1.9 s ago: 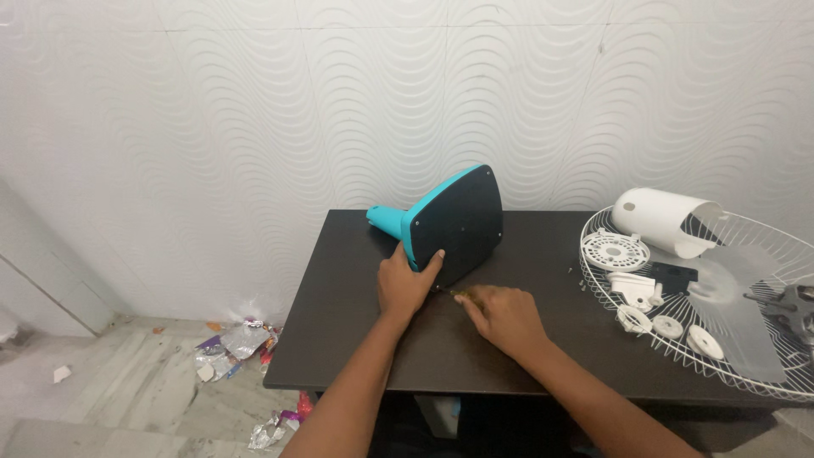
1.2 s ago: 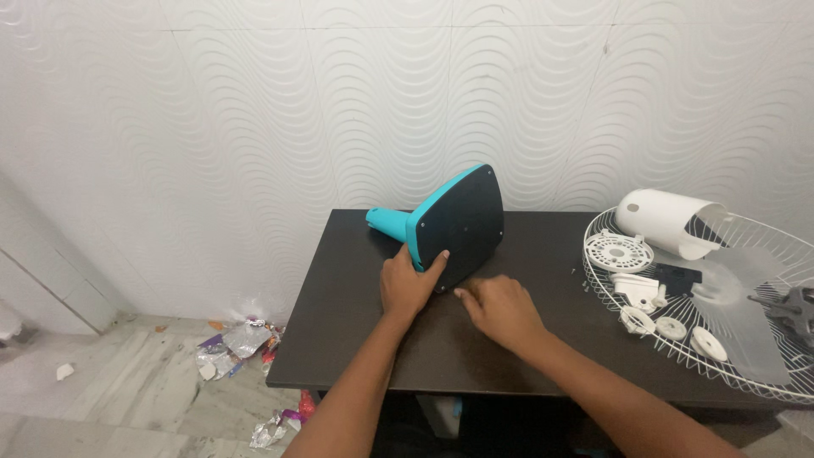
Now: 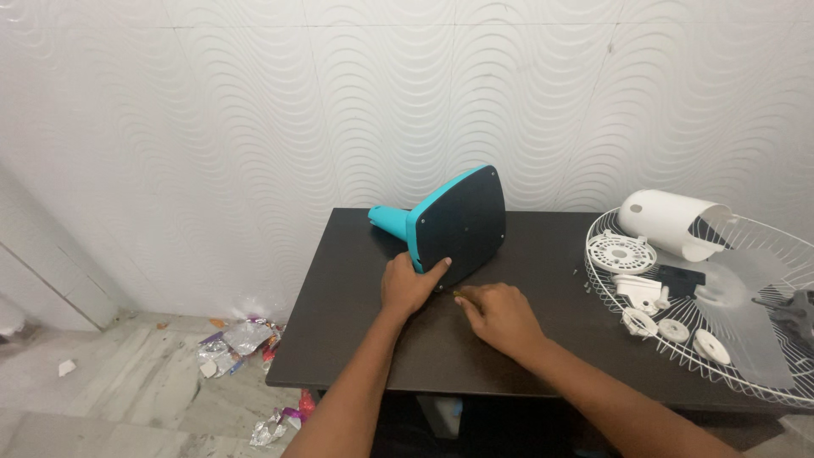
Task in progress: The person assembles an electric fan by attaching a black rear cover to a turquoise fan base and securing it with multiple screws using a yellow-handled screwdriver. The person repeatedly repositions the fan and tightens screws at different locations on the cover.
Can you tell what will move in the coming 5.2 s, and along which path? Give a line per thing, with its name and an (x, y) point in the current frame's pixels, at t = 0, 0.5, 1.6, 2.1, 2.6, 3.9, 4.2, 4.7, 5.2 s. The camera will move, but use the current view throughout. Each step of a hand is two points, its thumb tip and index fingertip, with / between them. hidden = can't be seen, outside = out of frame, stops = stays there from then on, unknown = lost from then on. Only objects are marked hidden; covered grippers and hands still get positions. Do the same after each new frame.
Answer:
turquoise fan base with black cover: (449, 228) (450, 225) (457, 225) (459, 231) (457, 237) (457, 227) (461, 229) (461, 237) (471, 232)
yellow-handled screwdriver: (459, 293) (476, 299) (504, 288) (499, 288) (485, 273) (444, 250) (447, 249) (476, 281) (486, 302)
left hand: (450, 264)/(432, 270) (449, 265)/(427, 258) (447, 255)/(425, 253) (446, 256)/(409, 212) (442, 254)/(419, 214) (442, 252)/(424, 217) (445, 250)/(424, 217) (449, 259)/(412, 219) (452, 258)/(442, 256)
right hand: (458, 301)/(458, 295) (476, 306)/(485, 306) (503, 296)/(506, 285) (498, 296)/(500, 285) (486, 283)/(484, 266) (446, 264)/(456, 250) (443, 252)/(447, 251) (472, 284)/(470, 278) (479, 308)/(482, 299)

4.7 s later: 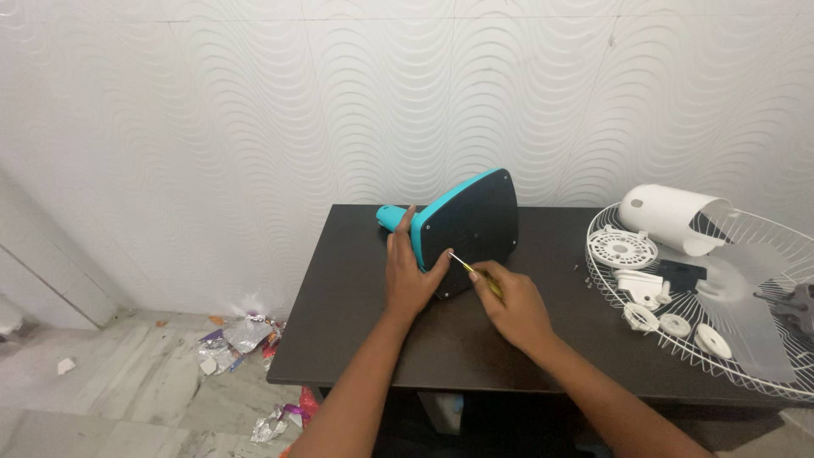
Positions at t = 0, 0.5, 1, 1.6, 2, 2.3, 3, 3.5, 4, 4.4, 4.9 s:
turquoise fan base with black cover: (462, 229) (472, 224) (474, 225) (474, 225) (473, 225) (429, 228) (424, 228) (427, 228) (427, 228) (428, 240) (469, 231)
yellow-handled screwdriver: (477, 274) (488, 295) (485, 297) (476, 299) (483, 297) (513, 280) (488, 295) (481, 290) (482, 290) (509, 279) (509, 274)
left hand: (450, 252)/(412, 211) (453, 251)/(442, 249) (461, 265)/(446, 264) (459, 264)/(445, 267) (457, 257)/(446, 253) (378, 227)/(383, 233) (373, 223)/(374, 226) (386, 222)/(382, 225) (387, 221)/(381, 223) (363, 221)/(365, 222) (459, 257)/(437, 226)
right hand: (473, 276)/(471, 271) (481, 300)/(484, 291) (478, 301)/(481, 289) (473, 307)/(473, 296) (477, 295)/(480, 293) (510, 276)/(509, 271) (483, 298)/(486, 288) (480, 297)/(485, 291) (483, 294)/(483, 293) (503, 276)/(499, 278) (502, 275)/(502, 268)

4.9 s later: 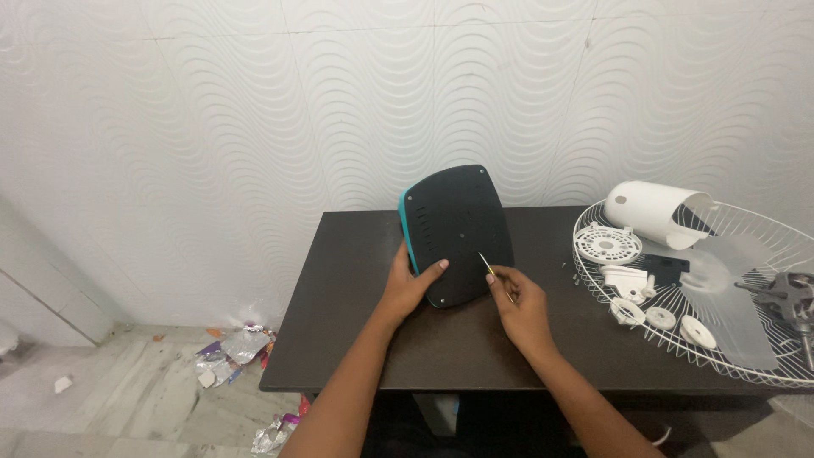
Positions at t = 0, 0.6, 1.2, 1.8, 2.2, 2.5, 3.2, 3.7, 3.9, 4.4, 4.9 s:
turquoise fan base with black cover: (455, 235) (431, 229) (431, 229) (440, 231) (440, 230) (430, 223) (452, 239) (437, 247) (441, 251) (437, 255) (412, 239)
yellow-handled screwdriver: (496, 276) (495, 291) (494, 290) (499, 286) (494, 288) (521, 263) (513, 261) (506, 260) (506, 258) (501, 255) (519, 274)
left hand: (446, 261)/(424, 231) (417, 242)/(406, 238) (428, 249)/(411, 248) (437, 250)/(420, 243) (438, 253)/(419, 243) (431, 248)/(409, 241) (436, 255)/(425, 243) (360, 239)/(375, 229) (396, 235)/(380, 224) (436, 264)/(406, 233) (413, 253)/(396, 243)
right hand: (489, 277)/(490, 270) (489, 294)/(494, 287) (486, 291)/(491, 285) (488, 283)/(495, 282) (482, 287)/(486, 282) (519, 269)/(513, 251) (485, 281)/(489, 268) (496, 295)/(490, 260) (498, 299)/(492, 260) (499, 307)/(492, 258) (509, 283)/(508, 258)

